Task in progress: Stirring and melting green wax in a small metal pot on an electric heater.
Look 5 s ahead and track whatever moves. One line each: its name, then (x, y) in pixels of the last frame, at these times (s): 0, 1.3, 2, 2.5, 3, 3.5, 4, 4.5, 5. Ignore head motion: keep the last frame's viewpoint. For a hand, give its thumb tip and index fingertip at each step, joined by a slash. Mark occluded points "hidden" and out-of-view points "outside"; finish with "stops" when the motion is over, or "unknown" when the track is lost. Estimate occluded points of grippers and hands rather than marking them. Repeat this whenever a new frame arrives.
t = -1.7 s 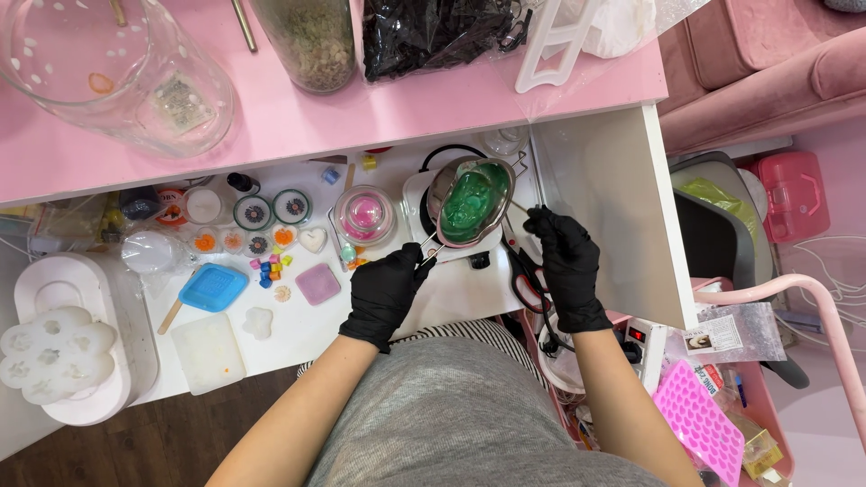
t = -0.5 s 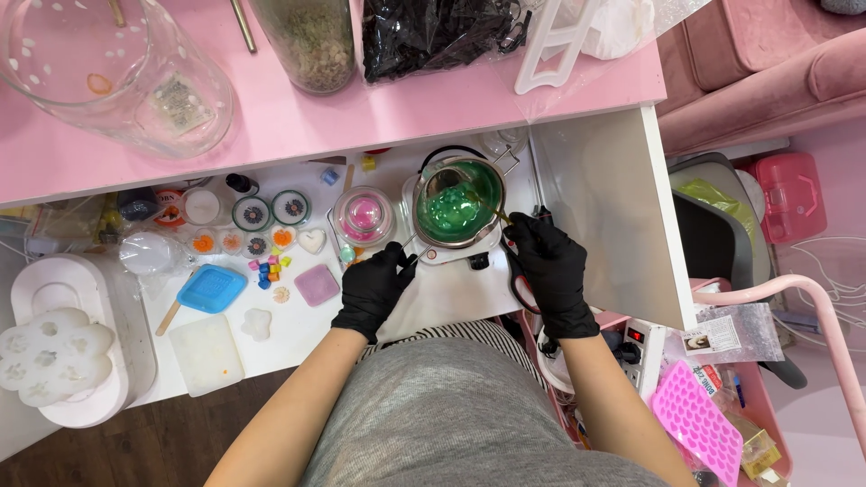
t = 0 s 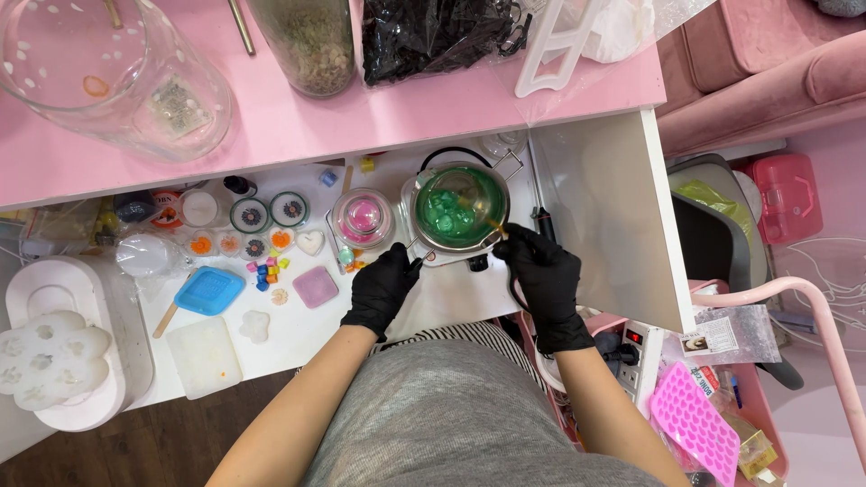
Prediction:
thin gold stirring spoon: (492, 223) (455, 241) (455, 248) (453, 236) (433, 231) (435, 238) (446, 236) (475, 213) (481, 234)
right hand: (502, 250)/(505, 230) (468, 267)/(463, 254) (460, 282)/(449, 265) (470, 265)/(455, 247) (447, 269)/(430, 254) (454, 267)/(441, 252) (463, 264)/(454, 250) (502, 228)/(488, 213) (499, 238)/(495, 218)

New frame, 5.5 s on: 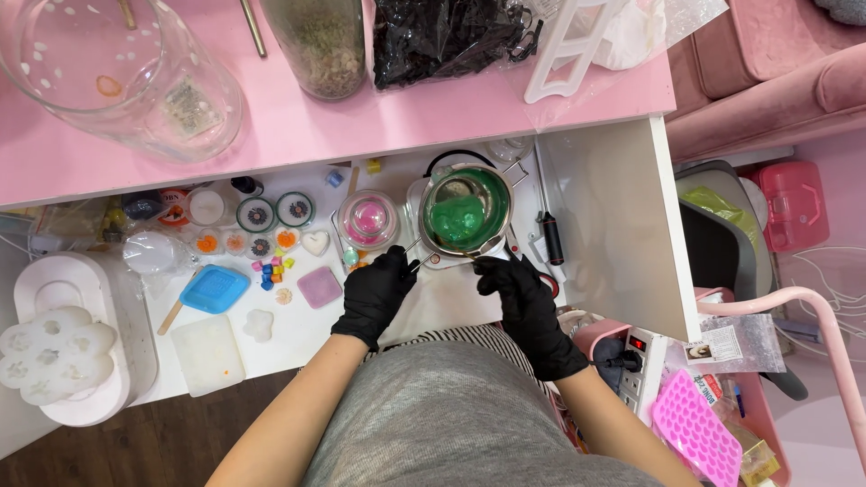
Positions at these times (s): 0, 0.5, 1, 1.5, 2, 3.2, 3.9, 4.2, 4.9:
thin gold stirring spoon: (471, 252) (470, 251) (474, 248) (495, 238) (503, 227) (508, 228) (512, 213) (492, 199) (477, 203)
left hand: (411, 273)/(399, 263) (413, 273)/(401, 261) (411, 271)/(398, 262) (414, 270)/(407, 252) (415, 268)/(405, 250) (421, 268)/(408, 254) (428, 270)/(414, 254) (436, 264)/(416, 249) (433, 269)/(422, 254)
right hand: (497, 283)/(481, 271) (499, 277)/(485, 262) (513, 286)/(497, 261) (527, 267)/(518, 242) (542, 255)/(527, 239) (553, 220)/(536, 218) (547, 203)/(548, 200) (533, 189)/(519, 179) (519, 195)/(501, 188)

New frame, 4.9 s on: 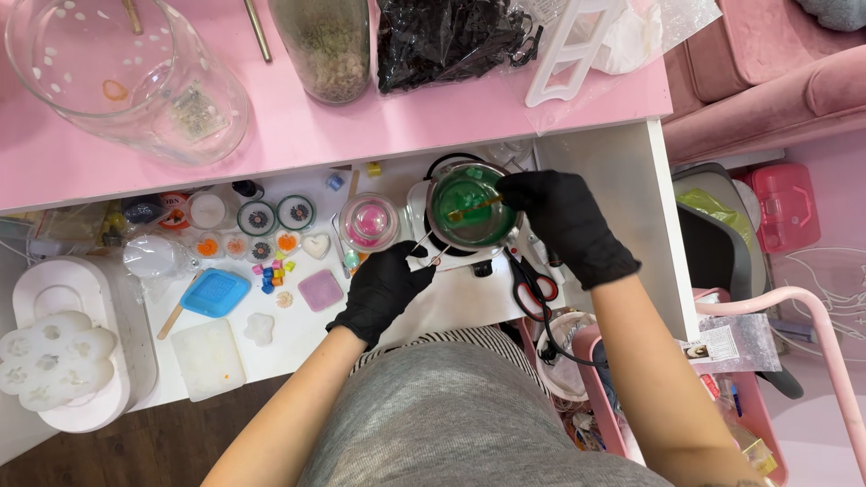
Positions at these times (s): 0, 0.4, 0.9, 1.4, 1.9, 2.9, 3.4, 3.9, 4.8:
thin gold stirring spoon: (479, 206) (501, 188) (511, 206) (514, 202) (502, 177) (493, 182) (488, 188) (477, 210) (476, 213)
right hand: (521, 198)/(503, 190) (536, 212)/(523, 196) (548, 223)/(540, 211) (548, 218)/(537, 203) (542, 200)/(532, 189) (548, 205)/(530, 192) (542, 209)/(525, 201) (513, 207)/(507, 202) (517, 220)/(504, 211)

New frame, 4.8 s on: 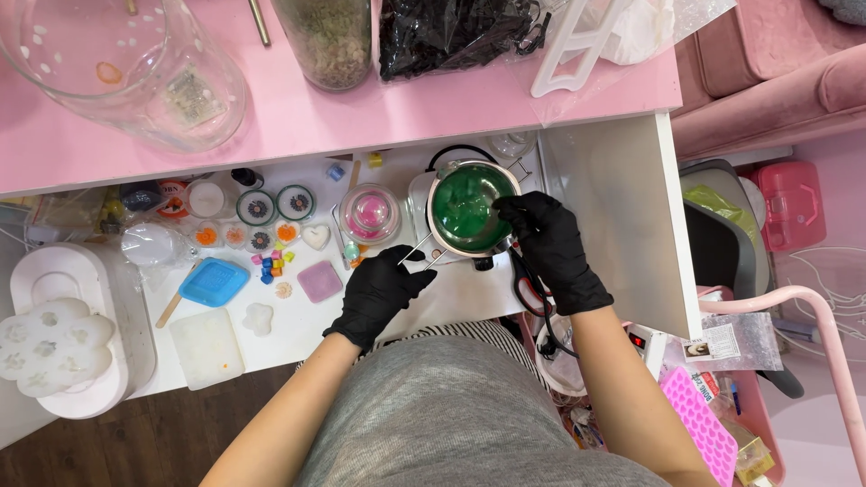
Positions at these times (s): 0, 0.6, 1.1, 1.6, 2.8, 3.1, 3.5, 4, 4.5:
thin gold stirring spoon: (479, 207) (483, 201) (493, 217) (489, 216) (492, 205) (486, 201) (495, 203) (498, 205) (490, 182)
right hand: (520, 215)/(507, 205) (520, 213)/(506, 204) (525, 208)/(509, 201) (523, 204)/(506, 194) (511, 236)/(504, 212) (509, 231)/(497, 218) (513, 232)/(506, 215) (525, 232)/(513, 212) (539, 216)/(534, 198)

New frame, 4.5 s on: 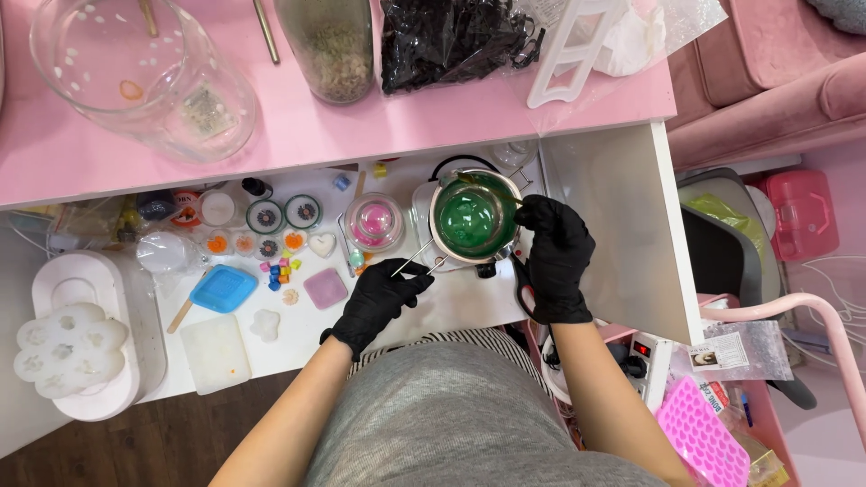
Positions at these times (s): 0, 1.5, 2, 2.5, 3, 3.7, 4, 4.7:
thin gold stirring spoon: (491, 188) (493, 183) (477, 193) (487, 188) (474, 197) (492, 193) (478, 198) (518, 193)
right hand: (539, 221)/(535, 203) (535, 208)/(527, 195) (508, 239)/(504, 215) (515, 238)/(512, 214) (506, 246)/(497, 219) (517, 239)/(520, 213) (507, 242)/(505, 219) (549, 204)/(557, 191)

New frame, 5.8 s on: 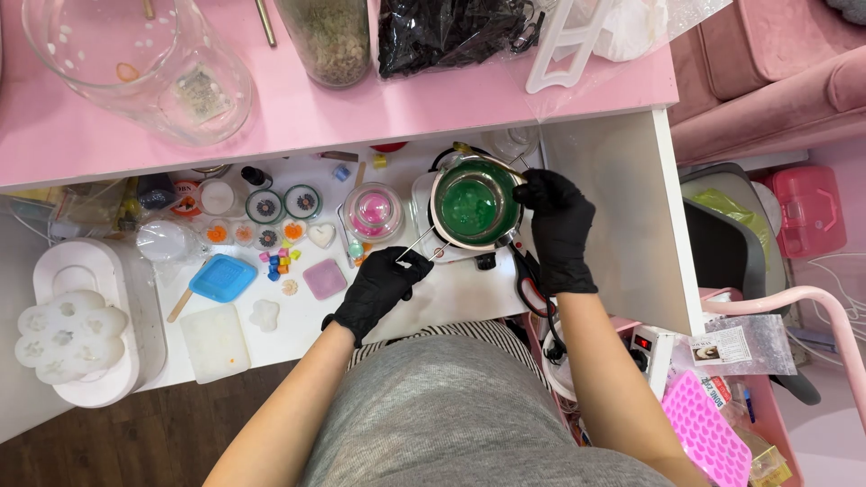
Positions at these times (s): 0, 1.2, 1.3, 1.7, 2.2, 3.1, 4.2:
thin gold stirring spoon: (492, 161) (492, 174) (484, 178) (483, 171) (502, 182) (497, 214) (497, 189)
right hand: (535, 187)/(529, 175) (538, 204)/(531, 188) (537, 204)/(527, 189) (537, 188)/(526, 178) (542, 203)/(528, 187) (536, 212)/(528, 203) (527, 192)/(522, 186)

